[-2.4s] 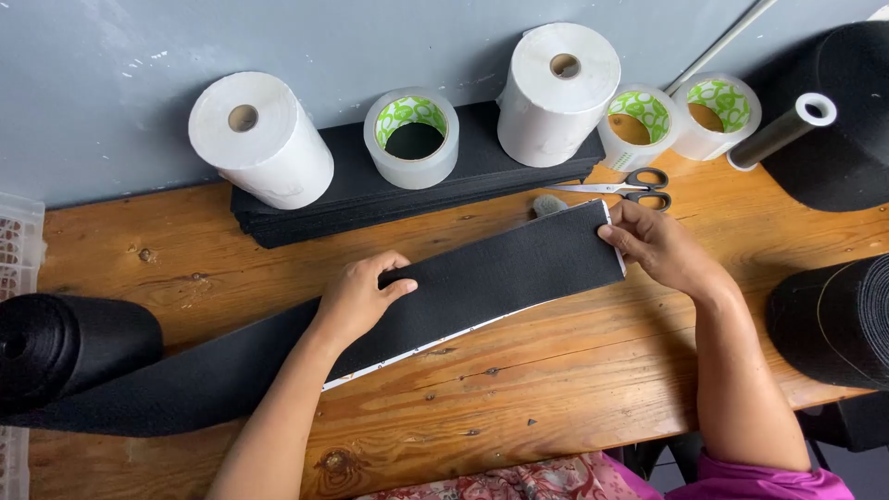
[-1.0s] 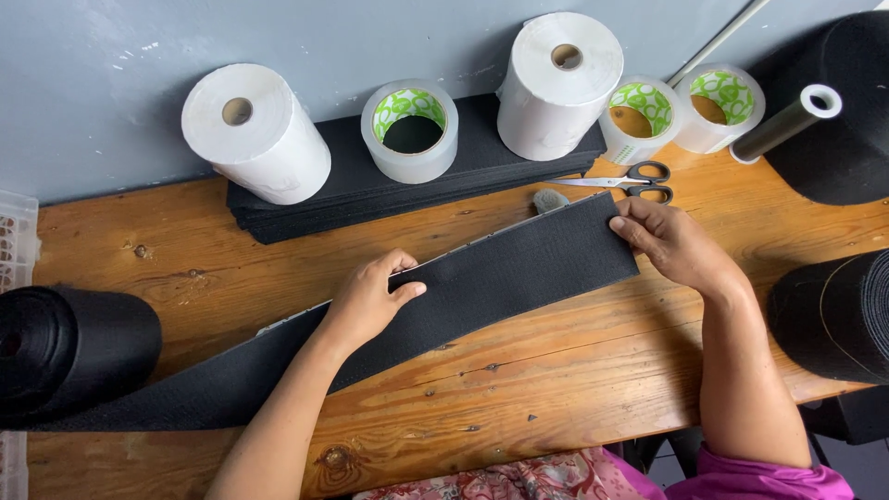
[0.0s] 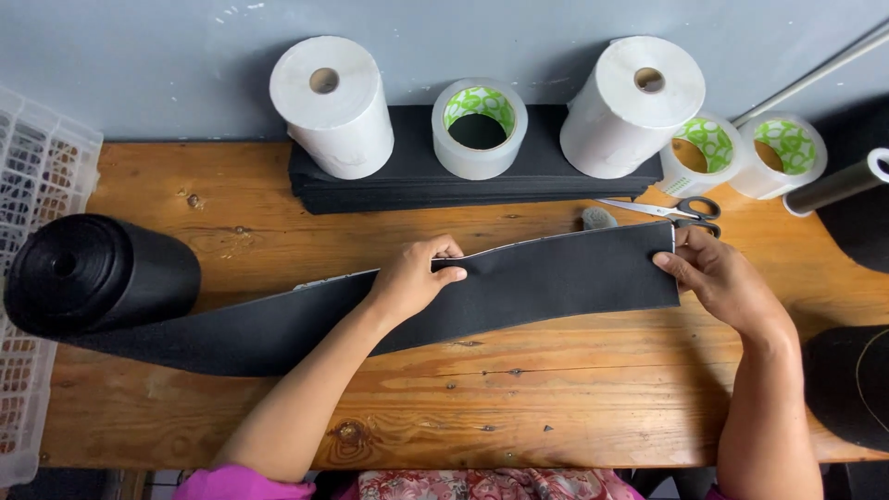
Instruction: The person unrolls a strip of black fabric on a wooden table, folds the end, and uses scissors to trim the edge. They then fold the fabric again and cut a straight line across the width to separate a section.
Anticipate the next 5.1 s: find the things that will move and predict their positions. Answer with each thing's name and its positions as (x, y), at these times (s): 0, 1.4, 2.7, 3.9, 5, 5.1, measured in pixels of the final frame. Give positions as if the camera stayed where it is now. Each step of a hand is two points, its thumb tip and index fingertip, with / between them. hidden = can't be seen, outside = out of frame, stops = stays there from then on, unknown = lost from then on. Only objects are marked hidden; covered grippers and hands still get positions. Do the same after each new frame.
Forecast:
black fabric strip with logo: (500, 286) (530, 281) (513, 290) (489, 321) (524, 319) (530, 319)
left hand: (463, 273)/(458, 264) (344, 304)/(351, 279) (286, 296)/(298, 303) (334, 361)/(314, 348) (339, 353)/(333, 352) (325, 346)/(326, 336)
right hand: (660, 256)/(667, 263) (721, 242)/(723, 242) (733, 278)/(722, 276) (663, 321)/(671, 312) (698, 297)/(713, 282) (705, 295)/(717, 282)

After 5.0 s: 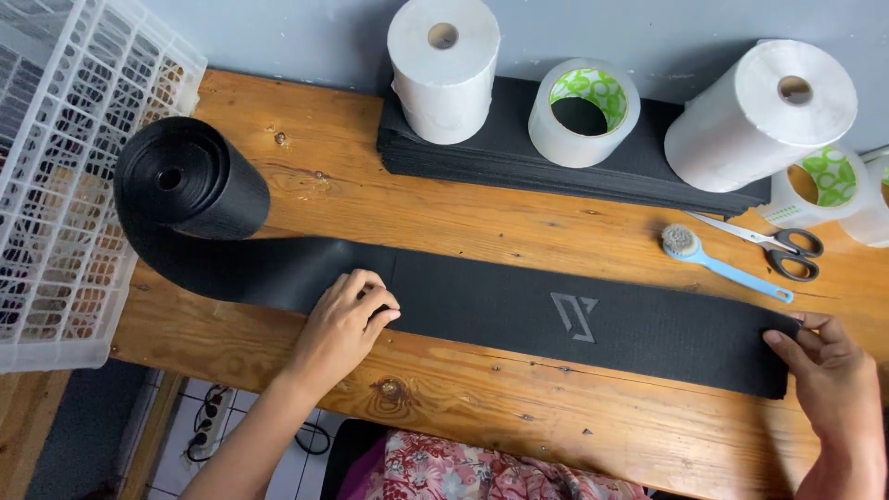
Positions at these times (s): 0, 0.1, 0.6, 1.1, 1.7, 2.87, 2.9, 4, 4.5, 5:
black fabric strip with logo: (581, 318) (587, 319) (598, 325) (594, 320) (584, 312) (572, 309) (572, 309) (537, 307) (521, 301) (507, 300)
loosely wound black fabric roll: (190, 182) (190, 182) (164, 169) (166, 161) (218, 119) stops
left hand: (394, 312)/(388, 309) (382, 302)/(384, 293) (209, 249)/(236, 197) (216, 189)/(173, 143) (366, 184)/(370, 175) (388, 307)/(407, 241) (388, 306)/(406, 240) (356, 315)/(374, 250) (426, 292)/(442, 222) (674, 287)/(660, 271)
right hand: (771, 336)/(792, 323) (780, 336)/(797, 324) (787, 335)/(804, 322) (784, 334)/(801, 319) (772, 332)/(785, 320) (757, 324)/(772, 313) (757, 323)/(772, 313) (725, 312)/(737, 299) (706, 303)/(714, 290) (678, 312)/(683, 285)

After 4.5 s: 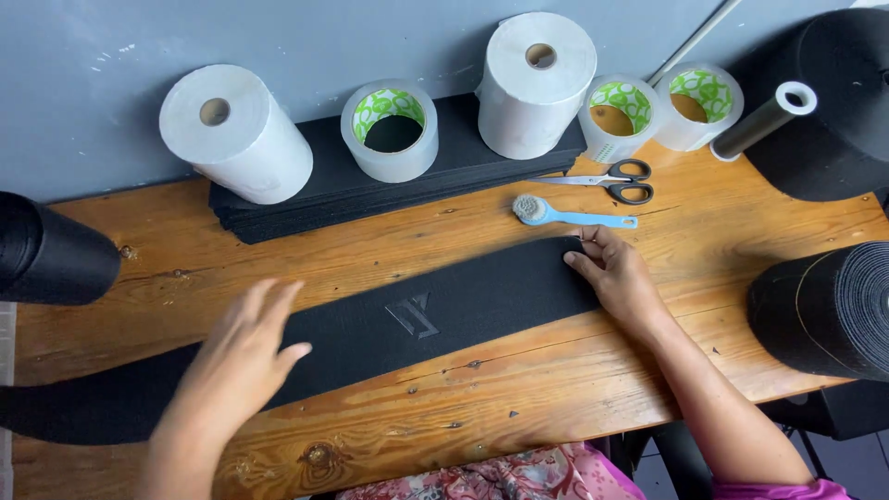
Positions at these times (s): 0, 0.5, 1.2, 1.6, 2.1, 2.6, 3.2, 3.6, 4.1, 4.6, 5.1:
black fabric strip with logo: (414, 318) (392, 325) (373, 329) (371, 332) (369, 332) (370, 332) (369, 330) (368, 329) (361, 331) stops
left hand: (306, 352)/(296, 280) (523, 256)/(513, 245) (506, 256)/(504, 257) (512, 259)/(507, 251) (507, 250)/(502, 243) (510, 250)/(505, 242) (510, 255)/(505, 245) (505, 249)/(499, 240) (503, 249)/(496, 241) stops
right hand: (568, 255)/(569, 242) (547, 273)/(543, 247) (540, 273)/(538, 276) (534, 275)/(536, 282) (557, 270)/(548, 289) (547, 274)/(542, 286) (540, 282)/(542, 288) (541, 296)/(543, 305) (532, 298)/(535, 308) stops

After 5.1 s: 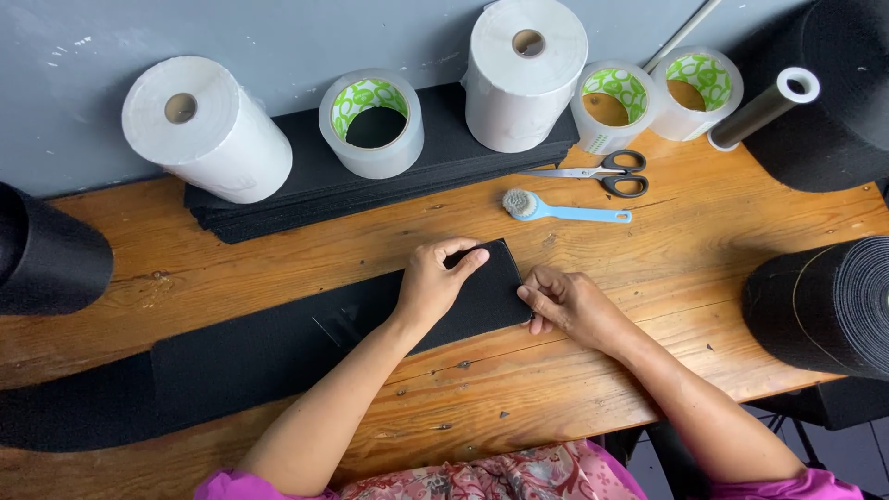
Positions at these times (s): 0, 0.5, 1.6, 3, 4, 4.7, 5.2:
left hand: (486, 249)/(482, 242) (485, 250)/(481, 243) (496, 257)/(492, 248) (478, 244)/(474, 237) (497, 261)/(497, 254) stops
right hand: (520, 293)/(524, 307) (519, 295)/(523, 307) (532, 266)/(524, 271) (524, 291)/(528, 296) (523, 282)/(527, 287) (529, 267)/(526, 281) (525, 263)/(522, 266)

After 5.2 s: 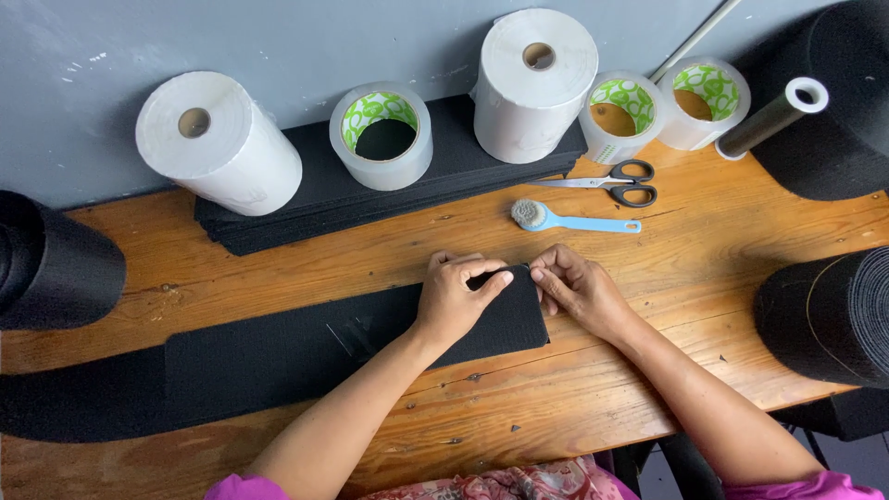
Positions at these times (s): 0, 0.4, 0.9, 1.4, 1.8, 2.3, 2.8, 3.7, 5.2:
right hand: (535, 274)/(532, 277) (536, 269)/(531, 273) (540, 264)/(529, 269) (534, 278)/(530, 270) (529, 284)/(531, 273) (535, 282)/(532, 286) (539, 277)/(532, 281) (533, 288)/(536, 287) (548, 325)/(555, 324)

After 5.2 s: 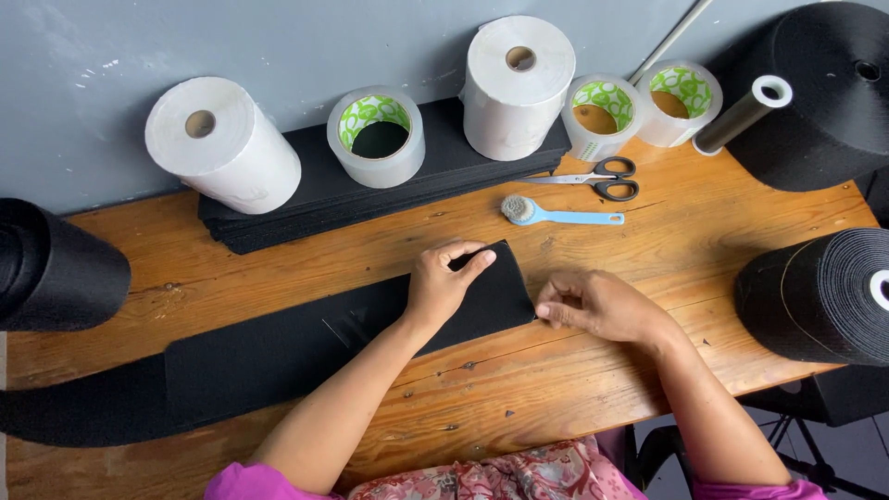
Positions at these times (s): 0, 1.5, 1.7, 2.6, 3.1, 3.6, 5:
black-handled scissors: (590, 178) (592, 179) (588, 184) (607, 215) (573, 285) (559, 298) (549, 299)
left hand: (494, 253)/(489, 249) (493, 254)/(490, 251) (492, 255)/(489, 252) (497, 264)/(494, 261) (502, 269)/(502, 262) (507, 270)/(504, 266) (507, 277)/(508, 271)
right hand: (538, 311)/(545, 311) (623, 188)/(619, 175) (619, 195)/(621, 175) (620, 245)/(611, 232) (583, 328)/(590, 301) (565, 329)/(582, 317) (561, 326)/(569, 327)

